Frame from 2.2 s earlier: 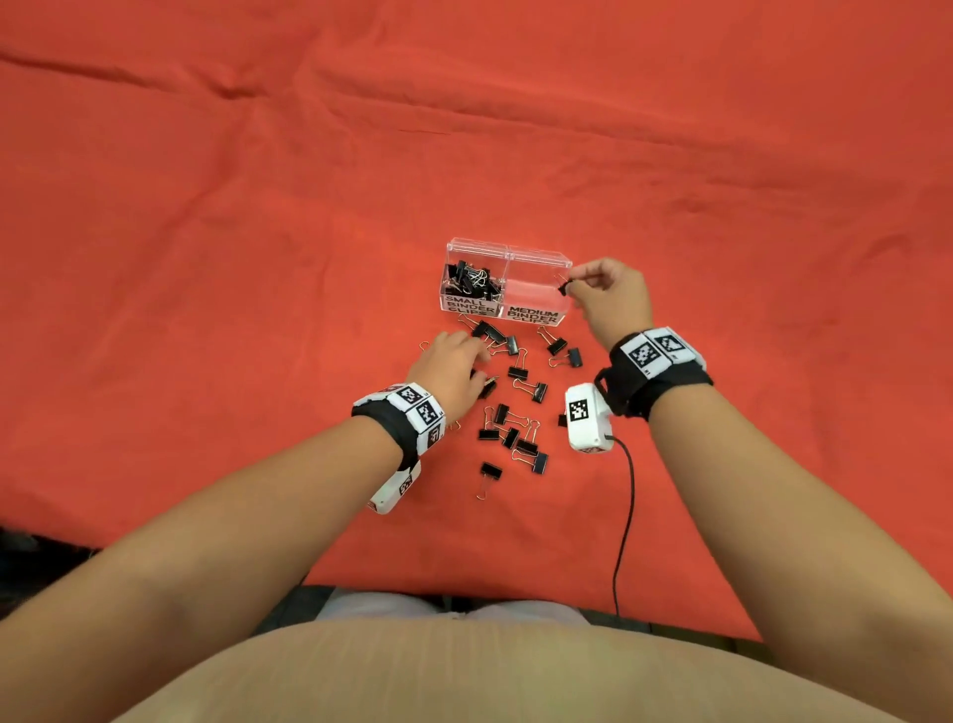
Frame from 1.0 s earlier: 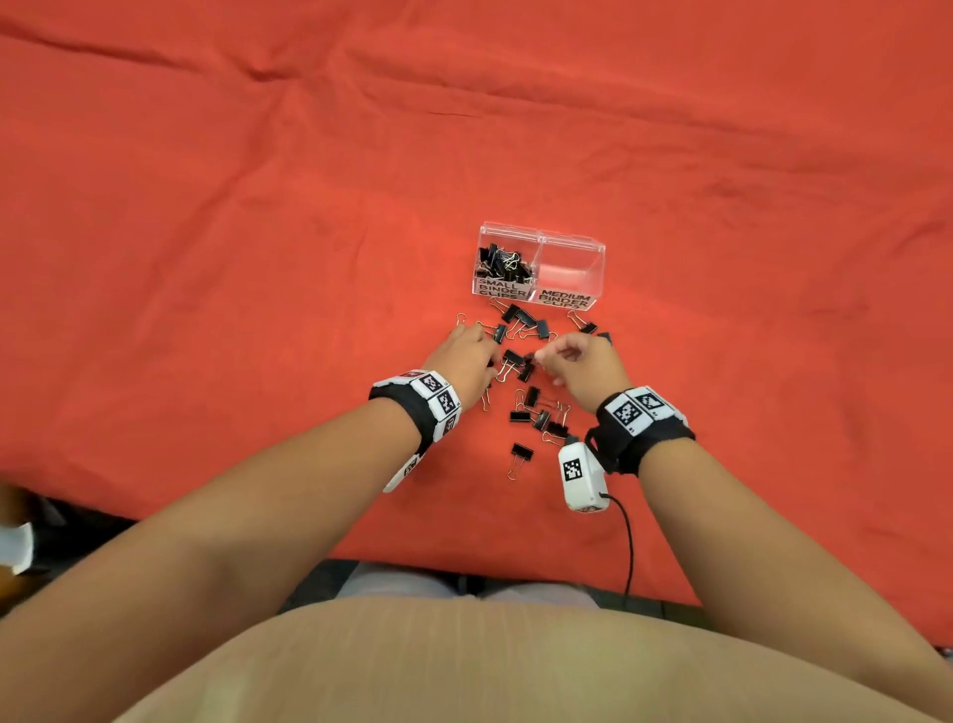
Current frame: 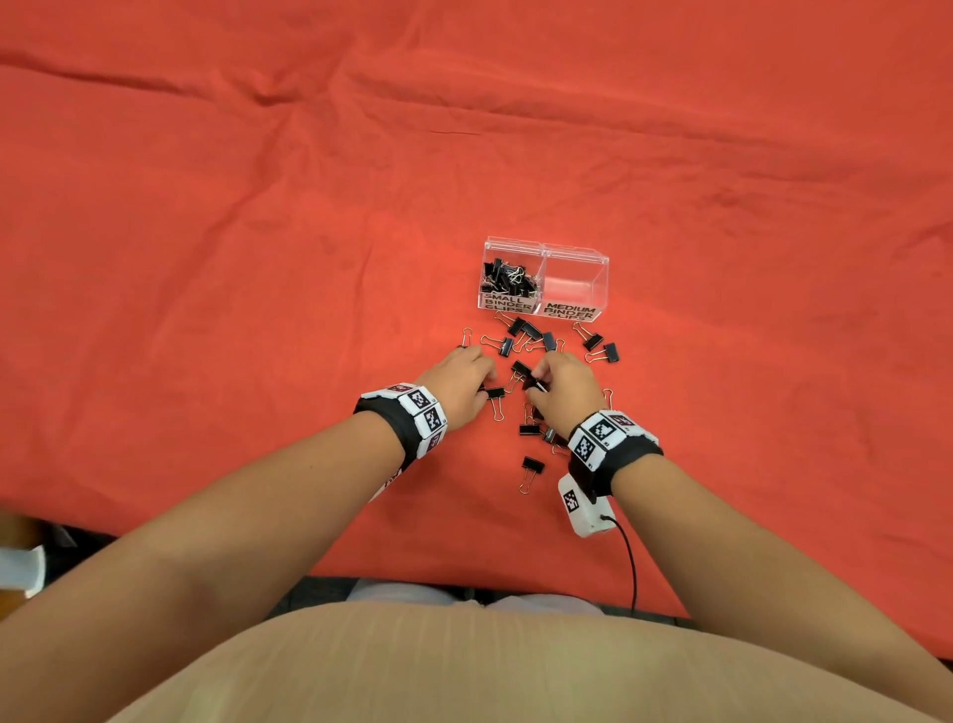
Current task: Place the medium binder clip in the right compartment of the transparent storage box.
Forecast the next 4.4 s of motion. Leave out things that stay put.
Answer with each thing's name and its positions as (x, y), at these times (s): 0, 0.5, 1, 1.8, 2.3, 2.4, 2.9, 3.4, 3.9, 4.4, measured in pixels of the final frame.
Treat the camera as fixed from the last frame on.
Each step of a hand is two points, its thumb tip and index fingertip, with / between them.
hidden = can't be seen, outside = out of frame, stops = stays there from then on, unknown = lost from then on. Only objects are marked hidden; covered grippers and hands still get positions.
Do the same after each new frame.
black binder clip: (533, 383) (585, 279) (574, 299) (574, 299) hidden hidden hidden hidden hidden hidden
black binder clip: (506, 346) (506, 346) hidden hidden (576, 293) (587, 273) hidden hidden hidden hidden
black binder clip: (521, 370) (521, 370) (521, 370) (536, 356) (595, 354) (608, 339) (584, 286) stops
black binder clip: (592, 377) (592, 377) (592, 377) (592, 377) (592, 377) (592, 377) (592, 377) (592, 377) (592, 377) (654, 399)
black binder clip: (578, 391) (578, 391) (578, 391) (578, 391) (578, 391) (578, 391) (593, 405) (607, 418) (596, 395) hidden
left hand: (481, 389)/(488, 377) (487, 368)/(498, 353) (499, 350)/(516, 337) (490, 364)/(498, 348) (573, 297)/(576, 277) (583, 280)/(588, 260) (542, 341)/(553, 334) (540, 437)/(540, 418) (532, 423)/(540, 410) (540, 418)/(548, 407)
right hand: (533, 391)/(536, 380) (586, 292)/(589, 282) (565, 344)/(558, 343) (528, 365)/(525, 348) (574, 359)/(575, 353) (591, 344)/(593, 341) (572, 282)/(573, 275) (603, 402)/(604, 395) (585, 400)/(590, 366) (597, 379)/(594, 366)

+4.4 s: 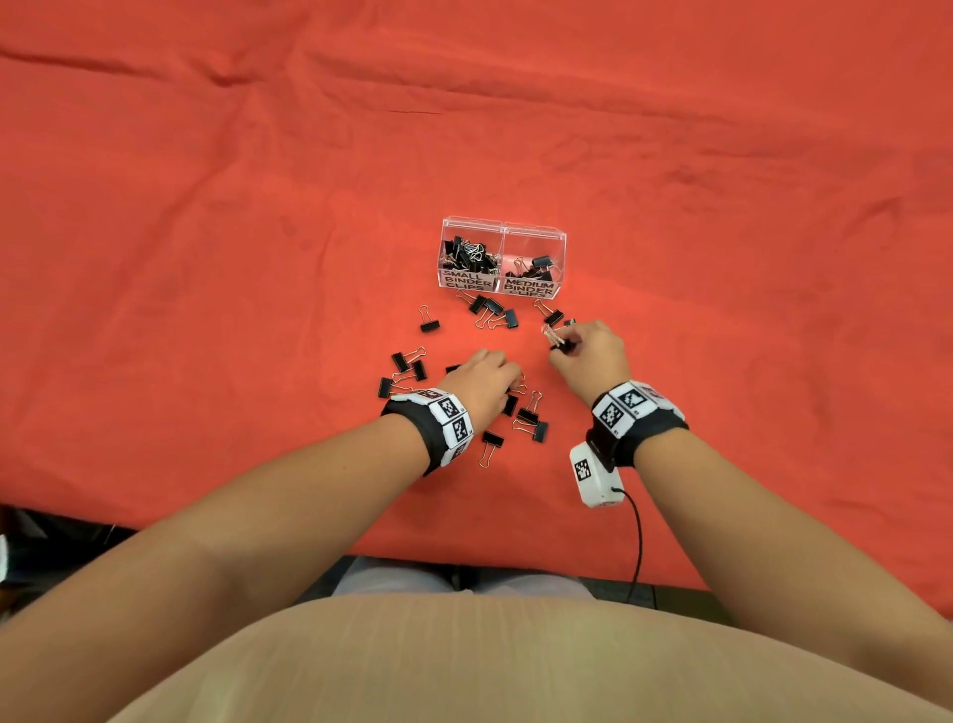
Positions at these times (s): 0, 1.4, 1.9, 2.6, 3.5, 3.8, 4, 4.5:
black binder clip: (554, 318) (554, 318) (554, 318) (507, 321) (538, 247) (547, 261) hidden hidden
black binder clip: (511, 319) hidden hidden (491, 312) hidden hidden hidden hidden
black binder clip: (429, 325) (429, 325) (429, 325) (439, 319) (440, 330) (461, 329) (501, 297) (546, 260)
black binder clip: (509, 404) (509, 404) (509, 404) (509, 404) (509, 404) (509, 404) (509, 404) (529, 396)
left hand: (499, 393)/(508, 383) (536, 284)/(543, 266) (496, 335)/(516, 316) (449, 318)/(449, 300) (434, 335)/(439, 325) (458, 334)/(464, 327) (502, 306)/(506, 299) (537, 256)/(548, 250)
right hand: (555, 353)/(552, 341) (573, 291)/(582, 285) (576, 274)/(571, 270) (497, 324)/(503, 305) (529, 254)/(545, 248) (546, 264)/(554, 258) (544, 349)/(537, 342) (520, 407)/(519, 395)

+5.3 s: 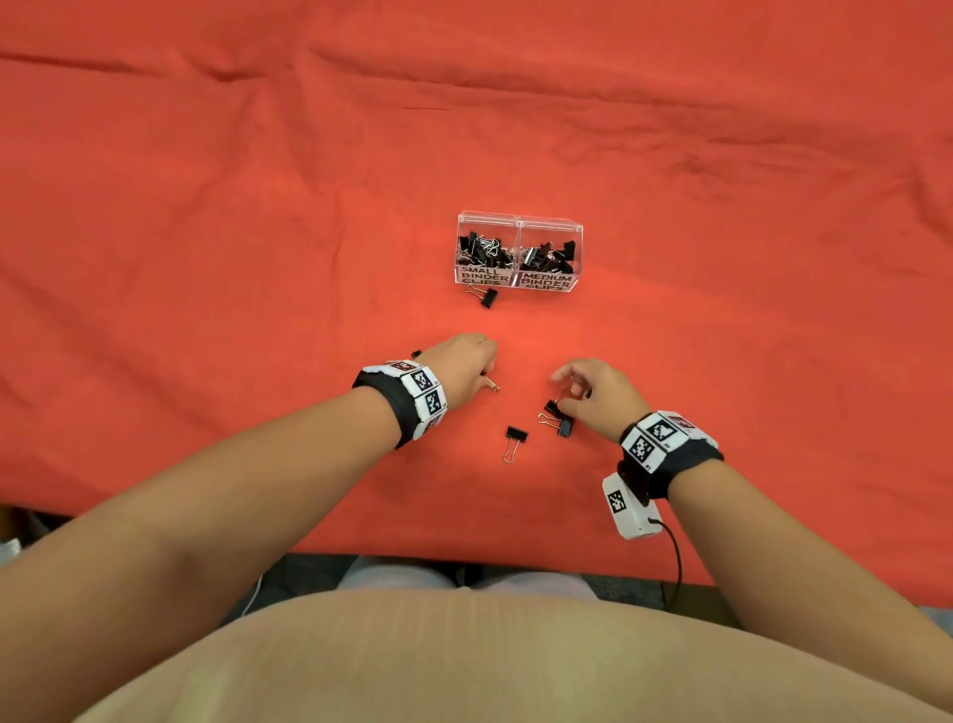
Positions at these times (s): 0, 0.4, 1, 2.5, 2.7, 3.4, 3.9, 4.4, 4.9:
black binder clip: (554, 410) (554, 391) (568, 266) hidden hidden hidden hidden hidden hidden
black binder clip: (485, 379) (525, 434) (507, 413) (545, 238) hidden hidden hidden hidden hidden
black binder clip: (517, 434) (511, 445) (500, 425) (549, 241) hidden hidden hidden hidden hidden
black binder clip: (564, 426) (564, 426) (564, 426) (564, 426) (564, 426) hidden hidden (536, 399) (556, 418)
black binder clip: (488, 298) (488, 298) (488, 298) hidden hidden hidden (512, 325) hidden hidden
black binder clip: hidden (419, 359) (419, 359) hidden hidden (418, 357) (435, 351) (452, 357) (514, 274)
left hand: (483, 376)/(487, 367) (522, 433)/(540, 416) (496, 409)/(507, 405) (543, 243)/(547, 239) (529, 239)/(543, 227) (424, 368)/(430, 348) (442, 360)/(445, 336) (448, 367)/(444, 353) (519, 284)/(516, 270)
right hand: (563, 403)/(553, 384) (557, 400)/(548, 385) (569, 277)/(562, 274) (586, 247)/(583, 248) (563, 241)/(560, 237) (499, 307)/(490, 298) (514, 333)/(503, 316) (532, 407)/(521, 393) (561, 427)/(539, 408)

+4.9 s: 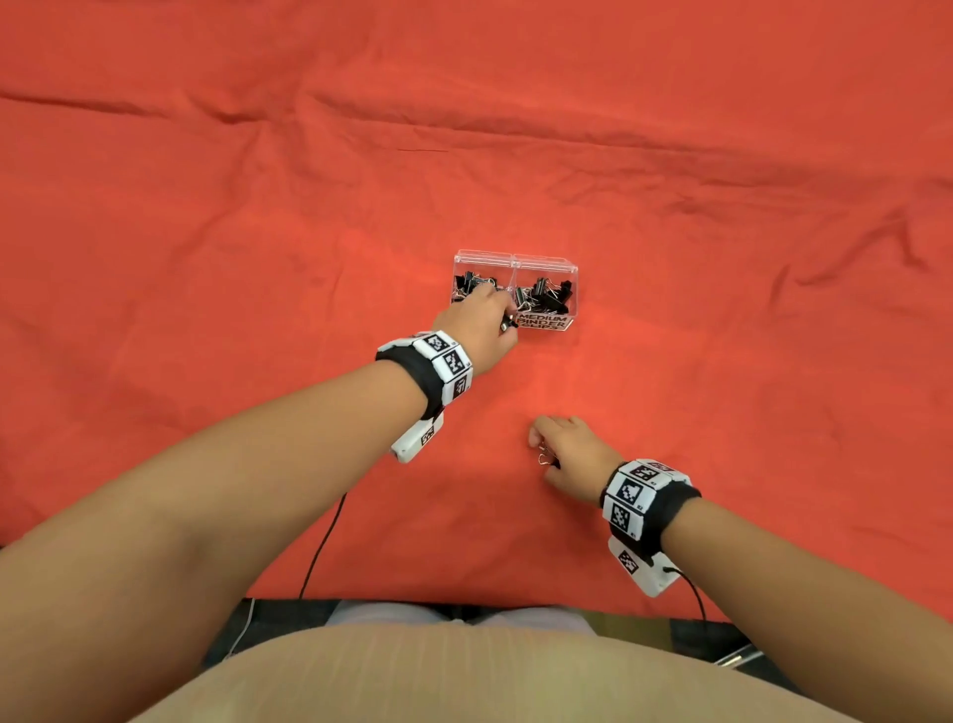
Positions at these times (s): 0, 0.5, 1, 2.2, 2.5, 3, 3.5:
black binder clip: (551, 461) (570, 363) (537, 284) hidden hidden hidden hidden
black binder clip: hidden hidden hidden (482, 345) (540, 284) hidden hidden
left hand: (512, 328)/(510, 312) (538, 282)/(542, 267) (479, 301)/(490, 297) (413, 341)/(412, 327) (446, 274)/(448, 259) (447, 270)/(454, 259) (448, 213)/(456, 219)
right hand: (556, 470)/(533, 450) (561, 371)/(556, 370) (548, 281)/(539, 282) (486, 356)/(487, 355) (553, 279)/(546, 280) (579, 260)/(580, 262) (596, 225)/(582, 226)

